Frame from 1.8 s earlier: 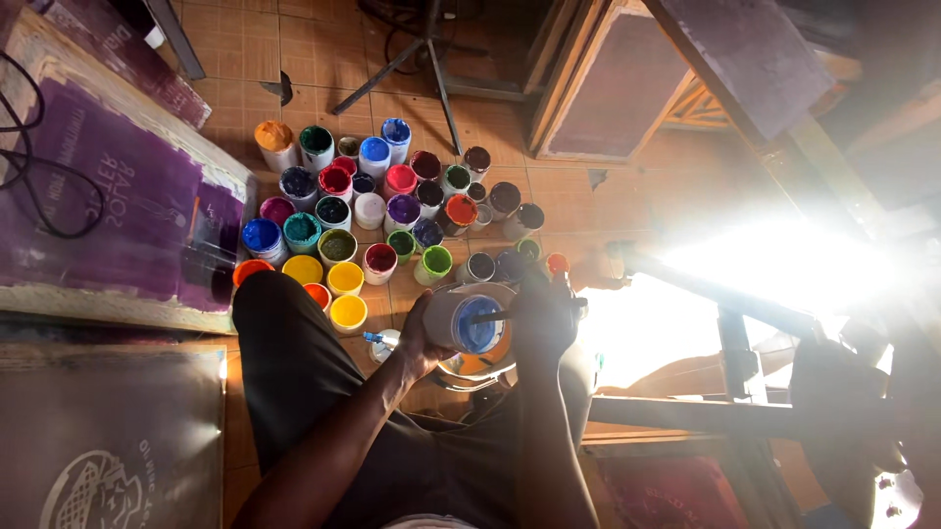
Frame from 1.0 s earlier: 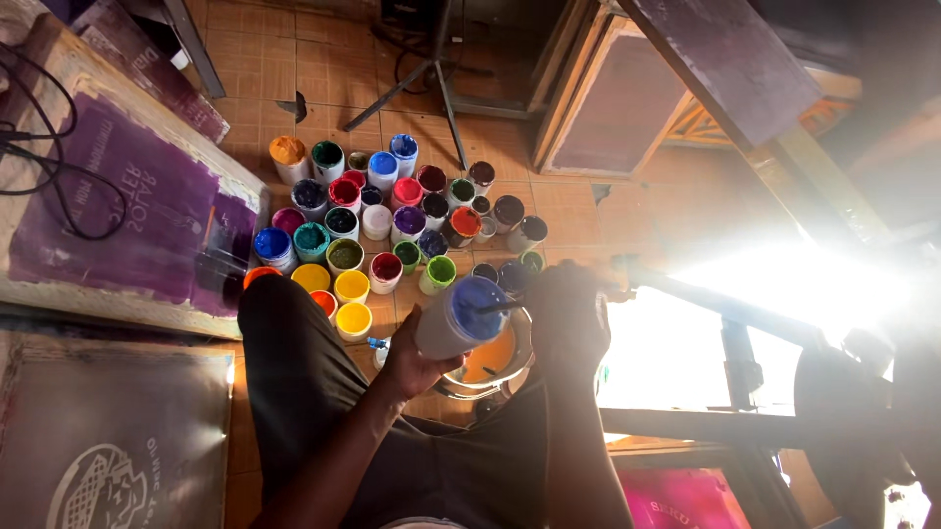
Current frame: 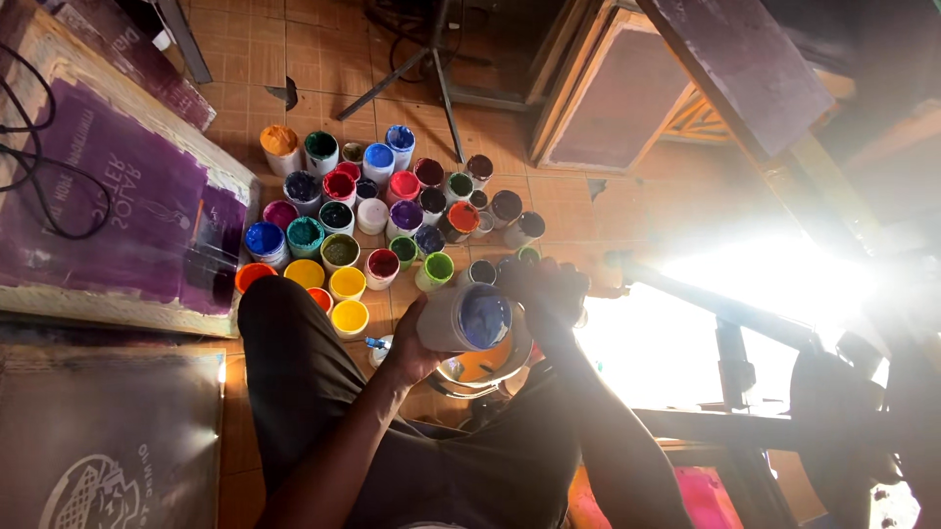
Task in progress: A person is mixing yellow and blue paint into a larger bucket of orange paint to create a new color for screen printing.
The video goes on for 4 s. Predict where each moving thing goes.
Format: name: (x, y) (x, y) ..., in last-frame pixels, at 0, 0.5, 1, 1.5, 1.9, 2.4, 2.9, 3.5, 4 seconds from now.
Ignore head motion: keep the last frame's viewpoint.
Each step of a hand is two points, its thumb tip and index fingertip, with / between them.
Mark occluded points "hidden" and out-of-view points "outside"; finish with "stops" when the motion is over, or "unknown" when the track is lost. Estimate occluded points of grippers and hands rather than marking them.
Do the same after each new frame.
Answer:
white jar of blue paint: (465, 317) (457, 310) (456, 306) (455, 308) (461, 315) (451, 304) (440, 308) (451, 313) (450, 333)
dark stirring stick: (515, 304) (511, 312) (496, 318) (498, 304) (493, 308) (485, 313) (498, 303) (491, 292) hidden
left hand: (423, 288)/(450, 298) (410, 291)/(439, 294) (410, 287)/(437, 292) (409, 288)/(438, 290) (422, 287)/(453, 293) (411, 281)/(445, 288) (393, 293)/(424, 286) (415, 289)/(448, 291) (428, 296)/(461, 315)
right hand: (530, 266)/(532, 281) (552, 277)/(545, 292) (541, 286)/(535, 303) (537, 269)/(535, 288) (531, 262)/(533, 283) (513, 276)/(514, 296) (515, 279)/(514, 301) (502, 260)/(498, 284) (498, 279)/(494, 307)

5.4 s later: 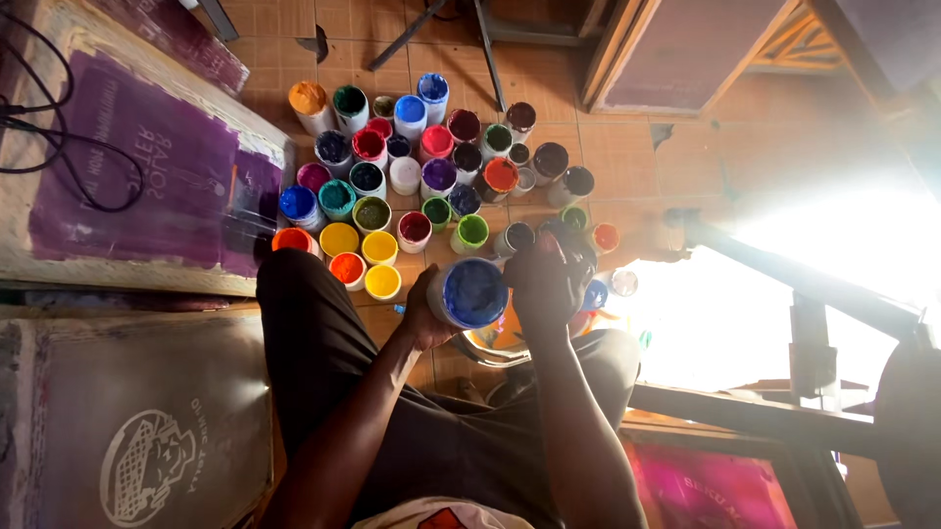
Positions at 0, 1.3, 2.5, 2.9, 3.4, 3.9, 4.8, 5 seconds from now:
white jar of blue paint: (468, 294) (480, 294) (474, 286) (484, 292) (483, 288) (483, 292) (488, 293) (481, 289)
dark stirring stick: hidden (528, 289) (513, 306) (512, 293) (504, 296) (502, 286) (541, 272) (534, 268)
right hand: (536, 237)/(529, 265) (554, 278)/(553, 287) (577, 289)/(561, 280) (581, 279)/(560, 265) (585, 276)/(564, 277) (542, 271)/(546, 290) (585, 262)/(580, 274) (587, 264)/(583, 275)

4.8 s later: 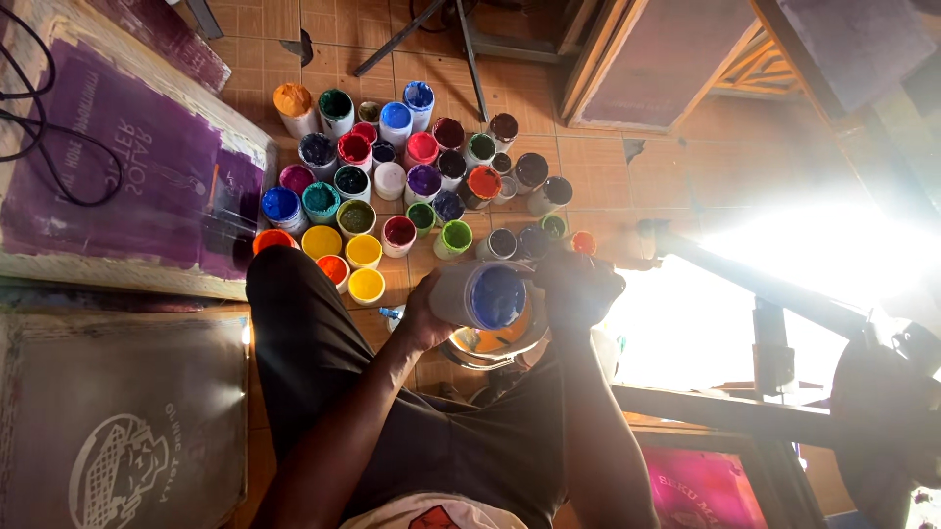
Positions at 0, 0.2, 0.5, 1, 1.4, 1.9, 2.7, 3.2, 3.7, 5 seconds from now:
white jar of blue paint: (478, 294) (470, 290) (462, 285) (453, 278) (466, 290) (463, 290) (467, 288) (466, 280) (467, 287) (390, 249)
dark stirring stick: (529, 273) (523, 268) (516, 290) (493, 297) (501, 281) (495, 284) (519, 281) (532, 279) (522, 279) (437, 249)
left hand: (438, 264)/(464, 269) (428, 263)/(453, 263) (417, 263)/(446, 261) (412, 259)/(445, 261) (425, 263)/(457, 269) (418, 264)/(451, 259) (421, 260)/(452, 259) (421, 254)/(455, 262) (419, 262)/(448, 255) (339, 233)/(376, 216)
right hand: (571, 263)/(567, 275) (574, 266)/(570, 276) (550, 274)/(547, 285) (546, 274)/(543, 288) (546, 263)/(544, 278) (541, 266)/(532, 282) (548, 260)/(553, 255) (590, 277)/(606, 258) (545, 279)/(565, 247) (399, 320)/(410, 324)

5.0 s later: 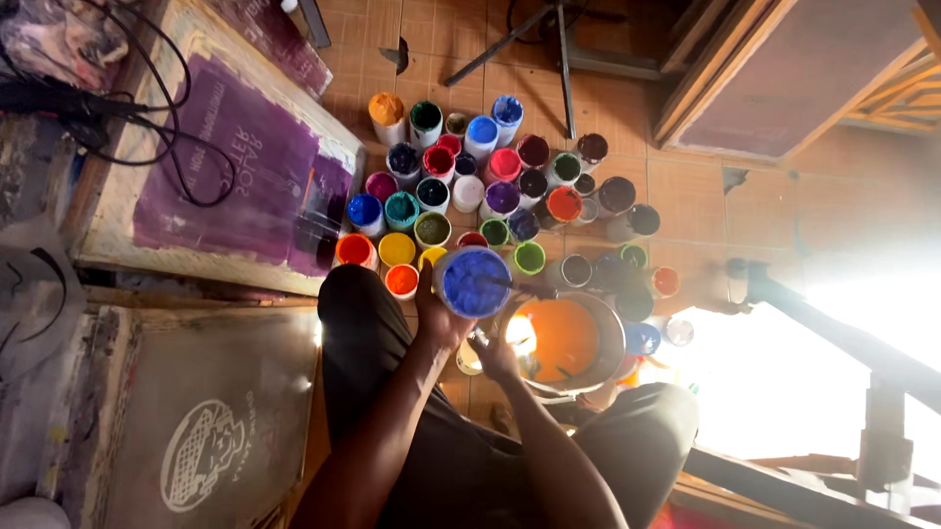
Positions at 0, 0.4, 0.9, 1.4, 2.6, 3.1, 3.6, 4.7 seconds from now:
white jar of blue paint: (472, 282) (481, 279) (483, 272) (484, 268) (490, 266) stops
dark stirring stick: (520, 288) (542, 291) (560, 267) (566, 265) (572, 257) (576, 254) stops
white spray bottle with blue nozzle: (472, 354) (526, 372) (603, 443) (583, 447) (561, 445) (558, 441) (555, 436) (547, 427)
left hand: (424, 262)/(462, 247) (432, 256)/(465, 243) (431, 255)/(462, 244) (431, 251)/(460, 241) stops
right hand: (465, 342)/(475, 346) (566, 373)/(552, 348) (554, 350)/(570, 315) (532, 357)/(551, 303) (527, 338)/(531, 295) (522, 333)/(525, 291) (512, 329)/(515, 290) (503, 324)/(509, 293)

